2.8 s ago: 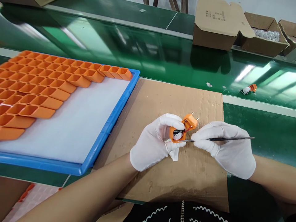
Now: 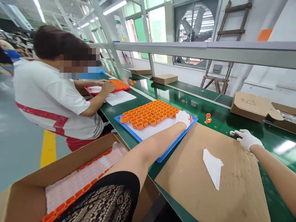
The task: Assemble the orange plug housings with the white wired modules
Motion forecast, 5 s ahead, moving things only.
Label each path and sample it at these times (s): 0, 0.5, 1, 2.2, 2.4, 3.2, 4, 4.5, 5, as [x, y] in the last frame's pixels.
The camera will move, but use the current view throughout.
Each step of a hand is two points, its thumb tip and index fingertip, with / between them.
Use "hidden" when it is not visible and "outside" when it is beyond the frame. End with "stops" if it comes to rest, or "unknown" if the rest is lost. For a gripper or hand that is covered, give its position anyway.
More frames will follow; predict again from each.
metal tweezers: [237, 135] [251, 133] [277, 199] [266, 207] [260, 205] [270, 200] [279, 210] [270, 213] hidden
hollow orange plug housing: [191, 118] [207, 146] [234, 180] [232, 181] [229, 172] [228, 175] [237, 169] [239, 173] [238, 176]
white wired module with orange plug cap: [234, 134] [245, 137] [270, 190] [257, 176] [255, 175] [260, 177] [266, 181] [260, 183] hidden
left hand: [194, 117]/[192, 115] [213, 143]/[207, 139] [256, 184]/[243, 182] [248, 203]/[237, 192] [249, 188]/[239, 191] [240, 192]/[238, 182] [238, 165]/[239, 172] [244, 167]/[241, 180] [244, 175]/[244, 180]
right hand: [238, 137]/[236, 132] [241, 136]/[242, 137] [249, 186]/[252, 175] [244, 187]/[238, 183] [243, 179]/[235, 186] [249, 190]/[246, 183] [254, 194]/[253, 185] [254, 200]/[248, 181] unknown

